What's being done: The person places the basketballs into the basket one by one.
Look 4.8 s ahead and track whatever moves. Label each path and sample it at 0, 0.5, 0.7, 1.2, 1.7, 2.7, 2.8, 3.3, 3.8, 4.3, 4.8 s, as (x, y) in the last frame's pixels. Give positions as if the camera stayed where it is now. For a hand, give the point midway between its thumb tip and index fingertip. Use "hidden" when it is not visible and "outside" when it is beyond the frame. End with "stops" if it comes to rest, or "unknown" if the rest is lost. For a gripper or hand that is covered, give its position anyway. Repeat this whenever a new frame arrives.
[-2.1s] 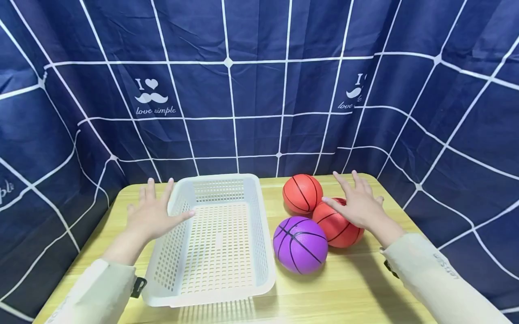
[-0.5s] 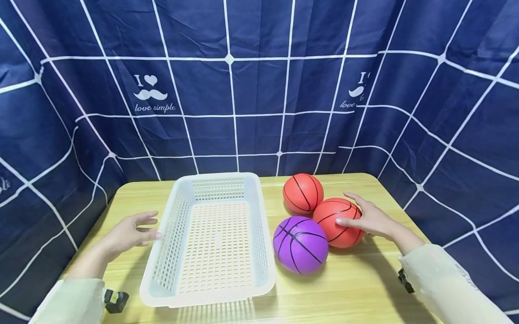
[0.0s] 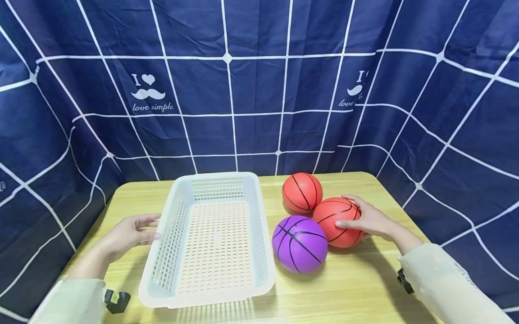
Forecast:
red-orange mini basketball: (339, 222) (342, 218) (347, 210) (341, 178) (307, 165) (224, 174) (219, 177) (205, 192) (199, 198) (199, 199) (199, 203)
right hand: (349, 210) (353, 205) (358, 198) (354, 164) (319, 151) (231, 161) (225, 165) (207, 179) (201, 187) (203, 189) (204, 193)

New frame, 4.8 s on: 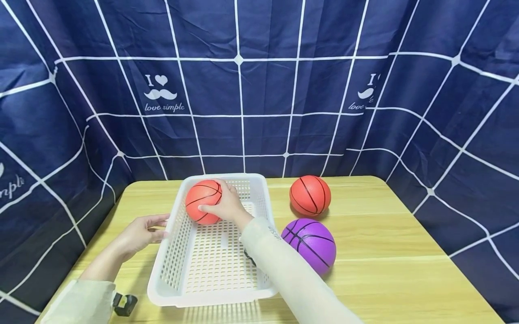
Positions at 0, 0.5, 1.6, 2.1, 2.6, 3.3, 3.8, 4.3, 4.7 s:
right hand: (213, 193) (215, 195) (225, 171) (240, 164) (262, 173) (300, 195) (318, 215) (324, 236) (323, 239)

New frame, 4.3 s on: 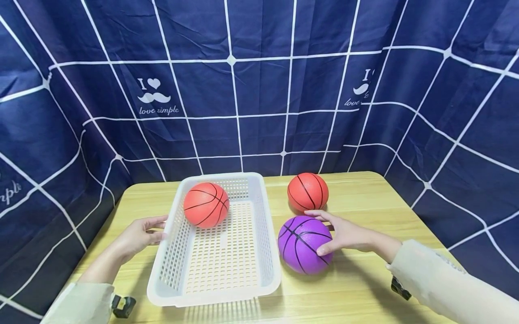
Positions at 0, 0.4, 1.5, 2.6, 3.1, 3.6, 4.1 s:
purple mini basketball: (306, 245) (305, 245) (289, 201) (220, 239) (205, 252) (198, 259) (197, 261)
right hand: (320, 233) (320, 236) (306, 189) (228, 227) (210, 241) (203, 250) (203, 252)

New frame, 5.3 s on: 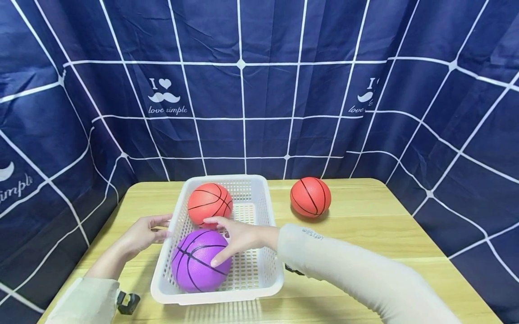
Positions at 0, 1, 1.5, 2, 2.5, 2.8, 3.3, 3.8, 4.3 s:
red-orange mini basketball: (311, 197) (311, 197) (311, 197) (311, 197) (311, 197) (316, 195) (317, 195) (319, 180) (305, 170)
right hand: (215, 243) (267, 173) (306, 159) (329, 167) (329, 183) (326, 187) (325, 190) (327, 176) (310, 167)

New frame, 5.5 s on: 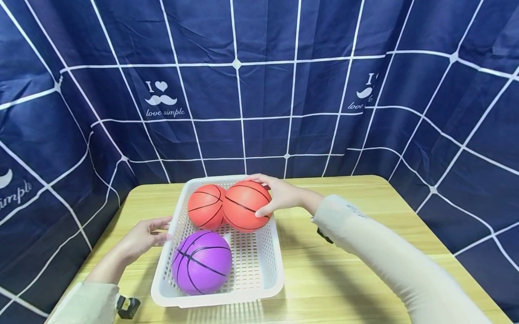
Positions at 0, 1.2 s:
red-orange mini basketball: (247, 206) (242, 220)
right hand: (257, 198) (251, 215)

